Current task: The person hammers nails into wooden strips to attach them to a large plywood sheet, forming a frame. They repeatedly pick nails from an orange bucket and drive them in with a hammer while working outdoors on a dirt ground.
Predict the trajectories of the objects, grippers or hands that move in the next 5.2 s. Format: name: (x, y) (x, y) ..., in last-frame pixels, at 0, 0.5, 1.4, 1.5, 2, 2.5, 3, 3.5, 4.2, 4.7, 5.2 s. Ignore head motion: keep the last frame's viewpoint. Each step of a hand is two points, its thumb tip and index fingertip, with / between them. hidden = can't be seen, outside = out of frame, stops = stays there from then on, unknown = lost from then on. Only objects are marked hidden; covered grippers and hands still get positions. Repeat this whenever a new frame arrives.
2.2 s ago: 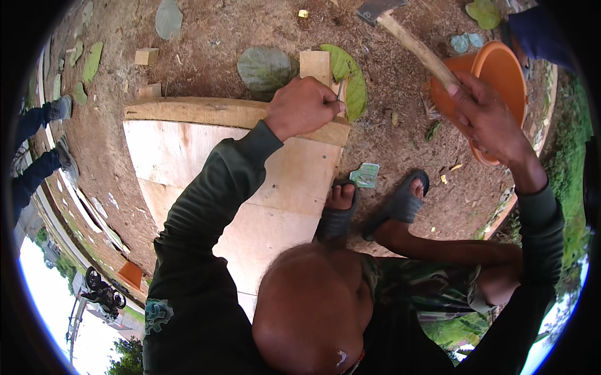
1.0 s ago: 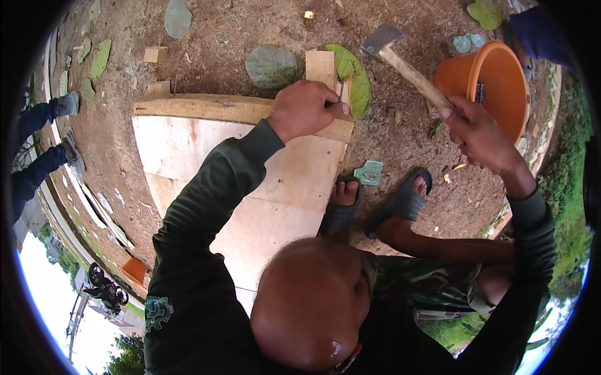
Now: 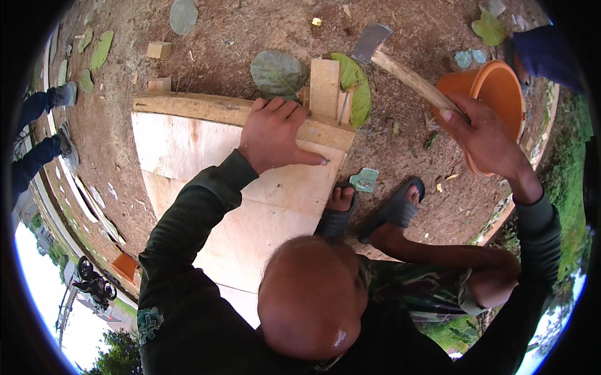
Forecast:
wooden-handled hatchet hammer: (408, 78) (395, 106) (392, 99) (404, 86) (389, 118) (458, 32) (411, 73) (396, 121) (480, 12) (407, 89) (383, 145)
right hand: (445, 110)/(450, 107) (427, 140)/(431, 127) (439, 122)/(446, 118) (444, 116)/(451, 114) (435, 128)/(440, 121) (448, 100)/(450, 103) (445, 114)/(451, 113) (469, 89)/(467, 89) (459, 104)/(465, 98) (451, 120)/(456, 114) (461, 109)/(465, 111)

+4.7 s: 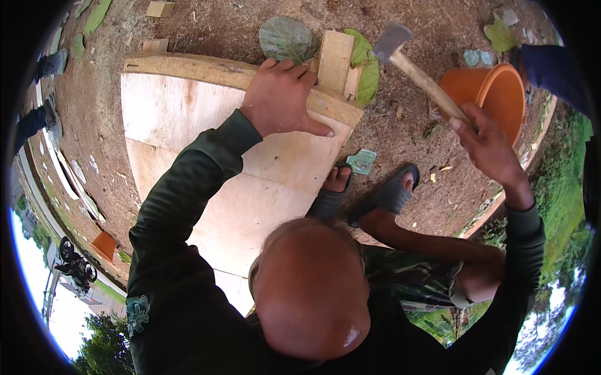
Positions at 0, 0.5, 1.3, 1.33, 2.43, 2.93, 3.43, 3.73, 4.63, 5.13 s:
wooden-handled hatchet hammer: (421, 79) (390, 129) (389, 132) (389, 122) (409, 108) (409, 108) (409, 108) (409, 107) outside outside
steel nail: hidden hidden hidden hidden (471, 120) (434, 152) (144, 25) (151, 34) (166, 25) (164, 30)
left hand: (322, 129)/(312, 82) (326, 132)/(310, 85) (322, 134)/(313, 88) (320, 131)/(312, 86) (316, 130)/(315, 85) (422, 160)/(426, 145) (148, 29)/(153, 25) (148, 35)/(151, 33) (159, 32)/(159, 32) (159, 37)/(160, 34)
right hand: (462, 115)/(465, 111) (472, 106)/(474, 109) (441, 136)/(450, 130) (436, 141)/(444, 134) (471, 125)/(473, 126) (450, 158)/(453, 155) (412, 145)/(423, 134) (402, 155)/(409, 149) (210, 12)/(219, 30) outside/(216, 16)

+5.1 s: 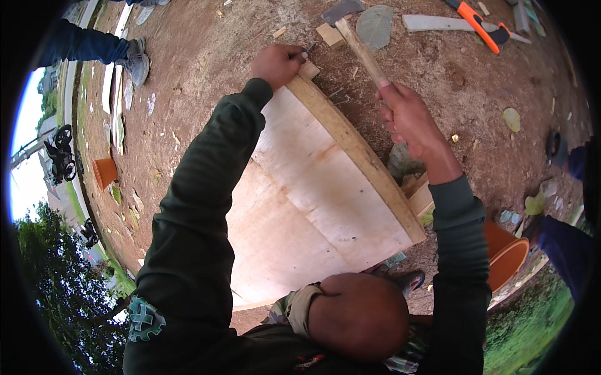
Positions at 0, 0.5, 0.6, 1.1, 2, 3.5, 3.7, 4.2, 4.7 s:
wooden-handled hatchet hammer: (361, 51) (353, 67) (374, 52) (347, 66) (363, 67) (379, 51) (331, 77) (446, 26) (346, 56)
steel nail: (309, 50) (312, 51) (310, 52) (308, 54) (301, 61) stops
left hand: (306, 56)/(305, 52) (305, 58)/(304, 55) (305, 58)/(304, 56) (302, 59)/(304, 54) (266, 63)/(264, 66) (269, 63)/(265, 76) (267, 65)/(264, 78) (272, 64)/(269, 76) (267, 67)/(263, 78)
right hand: (386, 81)/(383, 101) (384, 88)/(382, 104) (388, 83)/(385, 100) (382, 83)/(380, 101) (370, 95)/(368, 112) (396, 79)/(390, 100) (410, 62)/(400, 80) (394, 67)/(388, 88) (398, 57)/(392, 80)

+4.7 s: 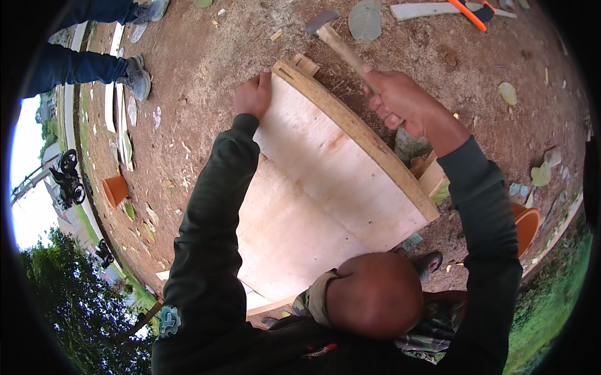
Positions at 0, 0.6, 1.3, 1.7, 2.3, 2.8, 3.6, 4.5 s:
wooden-handled hatchet hammer: (344, 51) (341, 70) (392, 24) (405, 28) (405, 31) (388, 33) (340, 79) (537, 242)
left hand: (269, 70)/(265, 80) (268, 69)/(265, 82) (271, 66)/(268, 79) (271, 67)/(267, 79) (270, 66)/(266, 78) (272, 68)/(268, 80) (266, 67)/(262, 76) (301, 70)/(293, 62)
right hand: (392, 46)/(389, 69) (376, 69)/(382, 90) (406, 50)/(401, 70) (410, 36)/(403, 58) (407, 38)/(404, 60) (402, 51)/(401, 76) (367, 92)/(382, 122) (526, 274)/(515, 279)

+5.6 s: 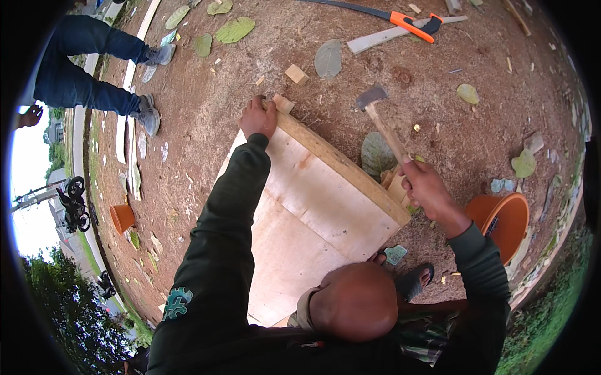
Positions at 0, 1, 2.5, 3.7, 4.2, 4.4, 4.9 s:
wooden-handled hatchet hammer: (386, 133) (335, 130) (329, 138) (328, 138) (363, 108) (354, 127) (389, 105)
right hand: (406, 159)/(403, 177) (354, 141)/(360, 158) (392, 102)/(386, 118) (355, 142)/(364, 158) (386, 129)/(386, 146) (408, 118)/(404, 133) (392, 129)/(390, 146)

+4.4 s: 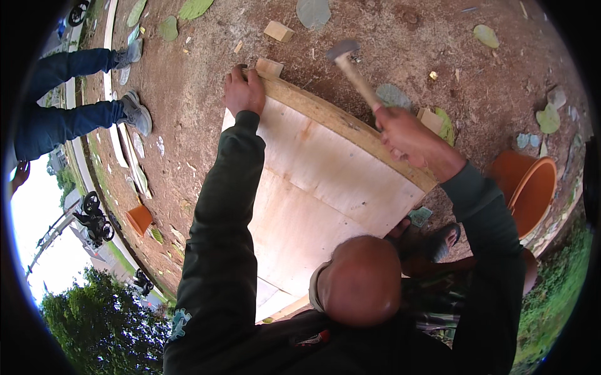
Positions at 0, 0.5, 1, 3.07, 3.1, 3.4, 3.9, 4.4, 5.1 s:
wooden-handled hatchet hammer: (359, 82) (398, 52) (339, 101) (339, 107) (339, 101) (338, 96) (374, 55) (383, 44) (350, 71)
right hand: (423, 67)/(420, 84) (406, 81)/(406, 102) (375, 97)/(383, 118) (396, 70)/(398, 93) (391, 75)/(397, 97) (382, 82)/(393, 105) (390, 64)/(400, 90) (396, 77)/(406, 102) (385, 73)/(395, 96)

